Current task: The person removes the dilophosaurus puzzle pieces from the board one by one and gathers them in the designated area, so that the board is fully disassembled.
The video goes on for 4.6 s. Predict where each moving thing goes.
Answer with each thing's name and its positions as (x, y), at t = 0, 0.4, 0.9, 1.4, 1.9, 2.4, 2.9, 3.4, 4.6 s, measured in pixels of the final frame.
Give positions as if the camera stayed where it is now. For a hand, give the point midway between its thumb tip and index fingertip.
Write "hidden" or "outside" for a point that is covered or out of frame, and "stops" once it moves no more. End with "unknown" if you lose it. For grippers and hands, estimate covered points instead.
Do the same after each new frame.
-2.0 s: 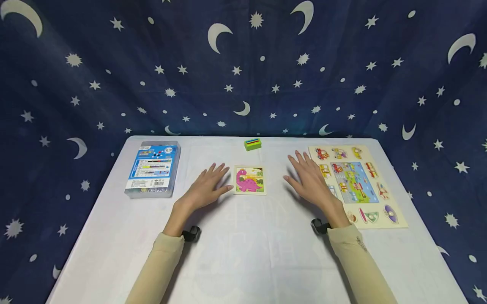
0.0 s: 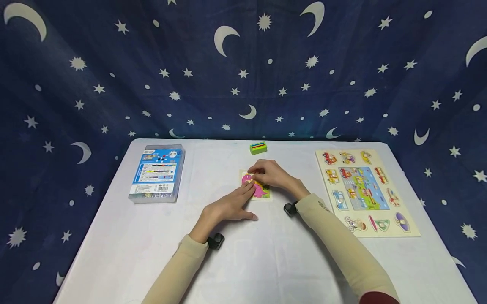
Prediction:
pink dinosaur head puzzle piece: (247, 177) (247, 177) (247, 177) (247, 177) (247, 177) (247, 177) (247, 176) (251, 175) (275, 177)
right hand: (252, 175) (251, 175) (250, 174) (250, 174) (249, 173) (249, 173) (248, 172) (251, 169) (277, 170)

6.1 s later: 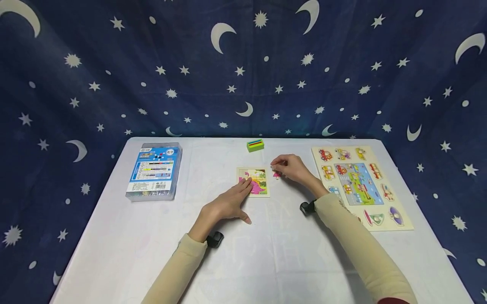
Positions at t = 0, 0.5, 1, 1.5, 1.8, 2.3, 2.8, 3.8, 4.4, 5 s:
pale cream puzzle piece: (253, 173) (253, 173) (253, 173) (253, 173) (253, 173) (252, 173) (254, 171) (270, 171) (289, 174) (289, 173)
right hand: (274, 167) (262, 169) (256, 170) (256, 171) (255, 171) (255, 170) (255, 170) (275, 167) (291, 170) (290, 169)

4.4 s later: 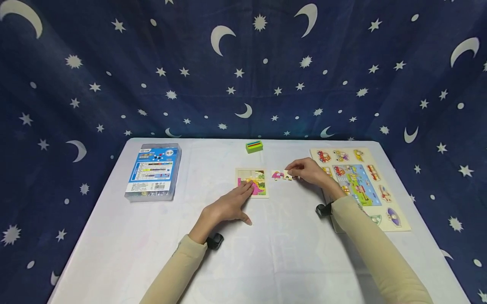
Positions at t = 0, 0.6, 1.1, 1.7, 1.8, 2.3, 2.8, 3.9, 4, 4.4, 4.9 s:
right hand: (289, 171) (289, 170) (278, 169) (265, 172) (265, 172) (262, 174) (262, 174) (262, 172) (261, 172) (261, 171) (266, 168)

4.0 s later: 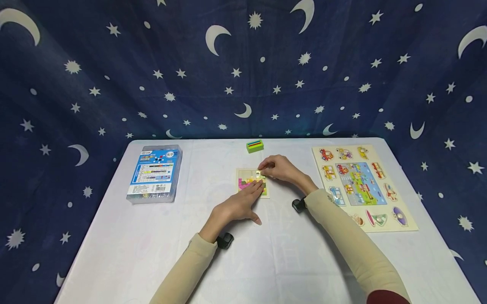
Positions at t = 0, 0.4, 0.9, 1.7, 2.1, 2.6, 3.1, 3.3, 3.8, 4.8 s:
green and cream corner puzzle piece: (259, 174) (260, 174) (265, 173) (287, 173) (297, 174) stops
right hand: (262, 172) (261, 171) (266, 168) (290, 167) (300, 168) (304, 169) (303, 169) (302, 167) (282, 168) (250, 177)

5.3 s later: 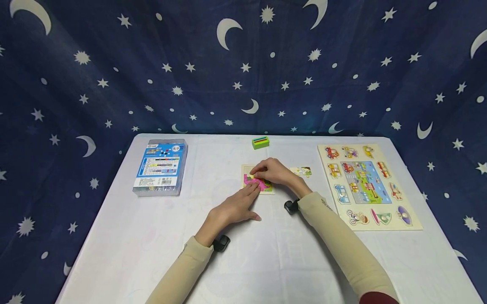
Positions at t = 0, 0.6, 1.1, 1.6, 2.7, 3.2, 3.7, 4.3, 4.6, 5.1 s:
pink and green edge puzzle piece: (248, 179) (248, 179) (248, 179) (248, 179) (248, 178) (249, 175) (258, 173) (279, 176) (284, 178) (284, 180)
right hand: (255, 175) (254, 174) (254, 174) (253, 174) (252, 176) (253, 173) (261, 170) (281, 172) (287, 175) (288, 178)

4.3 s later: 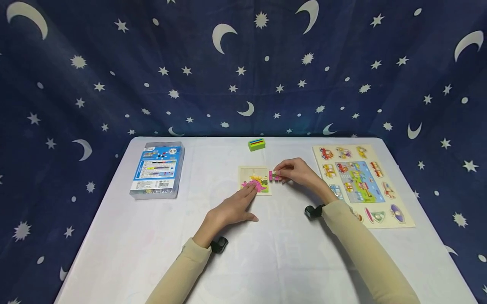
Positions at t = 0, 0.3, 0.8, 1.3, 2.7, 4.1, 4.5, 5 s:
right hand: (277, 173) (283, 175) (283, 179) (282, 179) (256, 175) (256, 174) (256, 173) (259, 171)

